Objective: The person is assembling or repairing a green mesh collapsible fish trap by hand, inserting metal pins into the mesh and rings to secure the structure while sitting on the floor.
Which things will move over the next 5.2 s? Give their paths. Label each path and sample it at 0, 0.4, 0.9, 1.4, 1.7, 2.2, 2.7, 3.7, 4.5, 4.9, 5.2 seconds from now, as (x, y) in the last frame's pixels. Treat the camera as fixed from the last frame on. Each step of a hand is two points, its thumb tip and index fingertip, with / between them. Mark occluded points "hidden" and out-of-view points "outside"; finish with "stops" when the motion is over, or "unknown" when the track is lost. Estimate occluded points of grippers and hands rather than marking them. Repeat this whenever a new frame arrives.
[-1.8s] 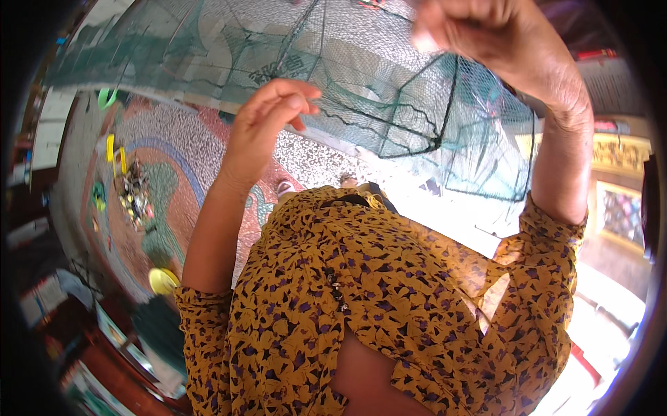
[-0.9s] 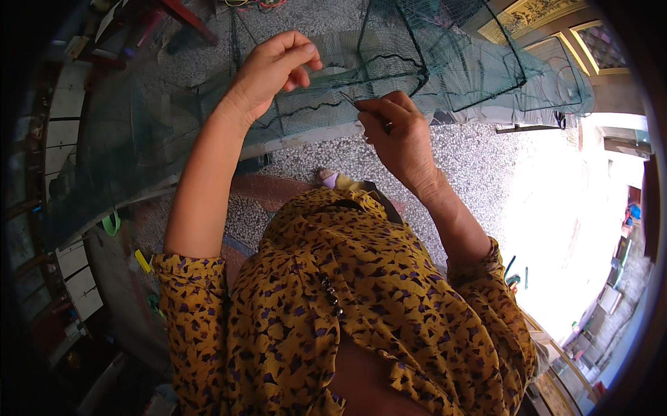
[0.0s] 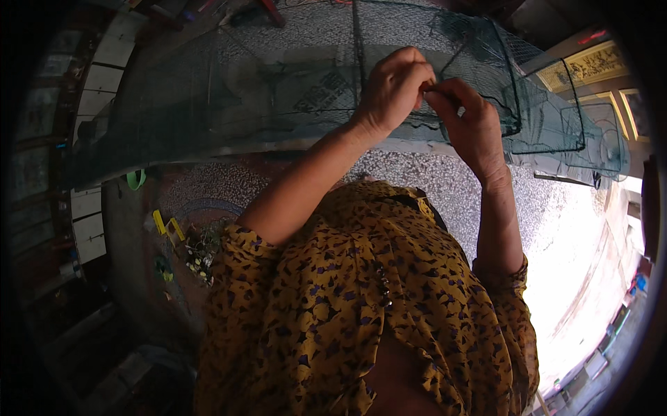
dark green netting needle: hidden hidden (511, 110) (481, 74) (515, 72) (502, 82) hidden hidden hidden hidden hidden
left hand: (426, 68)/(429, 84) (423, 64)/(428, 74) (473, 148)/(470, 143) (439, 84)/(451, 88) (427, 69)/(436, 63) (357, 112)/(366, 108) (326, 169)/(376, 176) (159, 306)/(168, 288) (113, 237)/(115, 229) (107, 239)/(111, 229) (99, 259)/(103, 255)
right hand: (430, 97)/(434, 93) (439, 74)/(441, 62) (566, 69)/(544, 69) (456, 75)/(447, 92) (485, 71)/(493, 84) (482, 93)/(494, 63) (341, 290)/(314, 267) (189, 341)/(199, 341) (121, 255)/(129, 264) (111, 262)/(118, 269) (102, 277)/(109, 283)

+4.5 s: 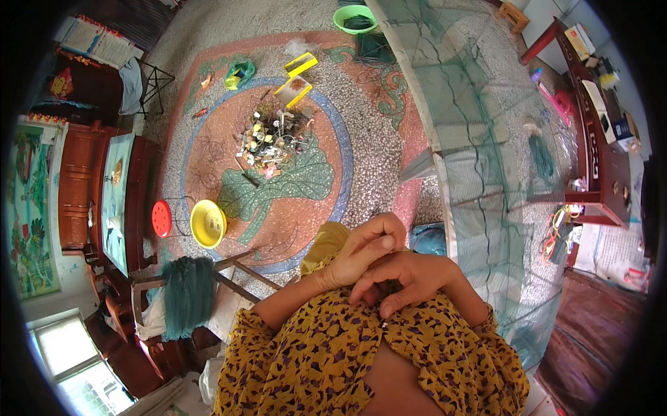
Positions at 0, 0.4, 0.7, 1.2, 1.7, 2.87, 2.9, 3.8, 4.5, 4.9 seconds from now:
left hand: (393, 244)/(406, 243) (356, 152)/(375, 155) (281, 83)/(291, 89) (278, 45)/(296, 50) outside (246, 19)/(258, 22) (246, 22)/(258, 24) (271, 54)/(280, 58) (288, 97)/(290, 98) (289, 107)/(286, 106)
right hand: (382, 318)/(355, 306) (322, 209)/(301, 207) (252, 130)/(239, 138) (251, 74)/(238, 83) (290, 11)/(281, 25) outside outside (307, 50)/(311, 49) (307, 77)/(311, 70) (302, 87)/(300, 79)

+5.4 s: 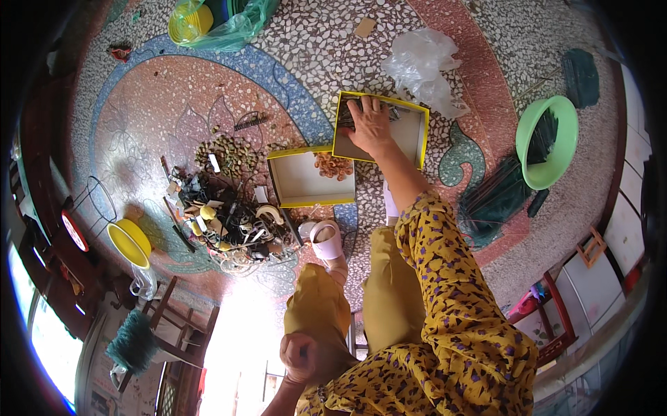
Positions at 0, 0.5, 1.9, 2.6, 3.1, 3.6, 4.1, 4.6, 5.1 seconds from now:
handful of small metal pins: (356, 112) (359, 111) hidden hidden outside outside outside (368, 401) (371, 382)

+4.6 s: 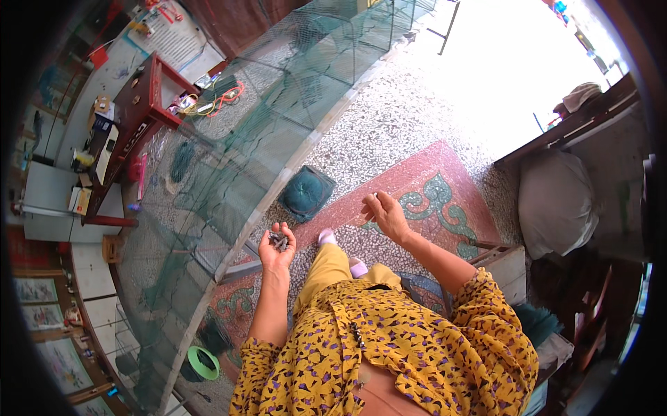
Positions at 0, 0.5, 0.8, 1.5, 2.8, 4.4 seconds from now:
handful of small metal pins: (278, 241) (285, 206) (286, 212) (270, 202) hidden hidden
single small metal pin: hidden hidden hidden hidden (340, 58) (349, 31)
left hand: (266, 230)/(274, 225) (272, 196)/(276, 192) (272, 203)/(275, 201) (248, 236)/(243, 241) (343, 59)/(340, 56) (347, 30)/(344, 30)
right hand: (368, 196)/(365, 204) (343, 132)/(340, 142) (316, 119)/(312, 132) (294, 110)/(292, 123) (368, 1)/outside outside

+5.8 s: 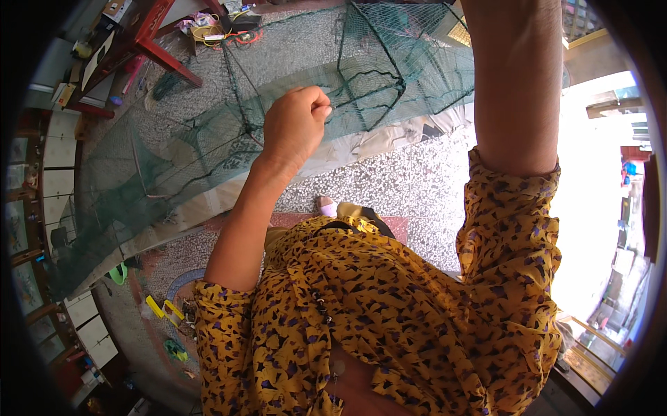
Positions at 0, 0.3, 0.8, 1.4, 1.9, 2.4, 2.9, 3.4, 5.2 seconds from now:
dark green netting needle: hidden hidden hidden hidden (359, 135) (334, 111) (354, 57) hidden hidden
single small metal pin: hidden hidden hidden (310, 93) (324, 95) (319, 93) (320, 93) (324, 110) hidden
left hand: (326, 108)/(323, 105) (329, 106)/(327, 101) (329, 105)/(327, 106) (321, 105)/(318, 110) (326, 103)/(323, 109) (322, 105)/(318, 110) (325, 105)/(321, 109) (321, 110)/(323, 101) (213, 194)/(218, 187)

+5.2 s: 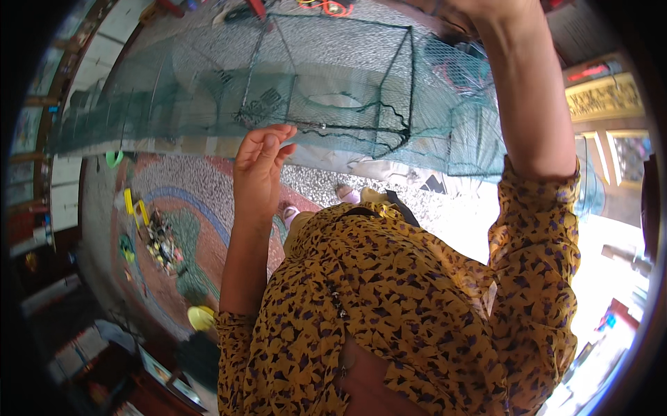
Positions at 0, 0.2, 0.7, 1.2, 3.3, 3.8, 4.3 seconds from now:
dark green netting needle: hidden hidden hidden hidden hidden (310, 78) (301, 109)
single small metal pin: hidden (261, 149) (256, 150) (261, 149) hidden hidden (283, 169)
left hand: (270, 136)/(279, 132) (242, 151)/(249, 146) (237, 154)/(244, 147) (242, 153)/(248, 146) (241, 181)/(252, 180) (267, 176)/(276, 177) (278, 171)/(280, 173)

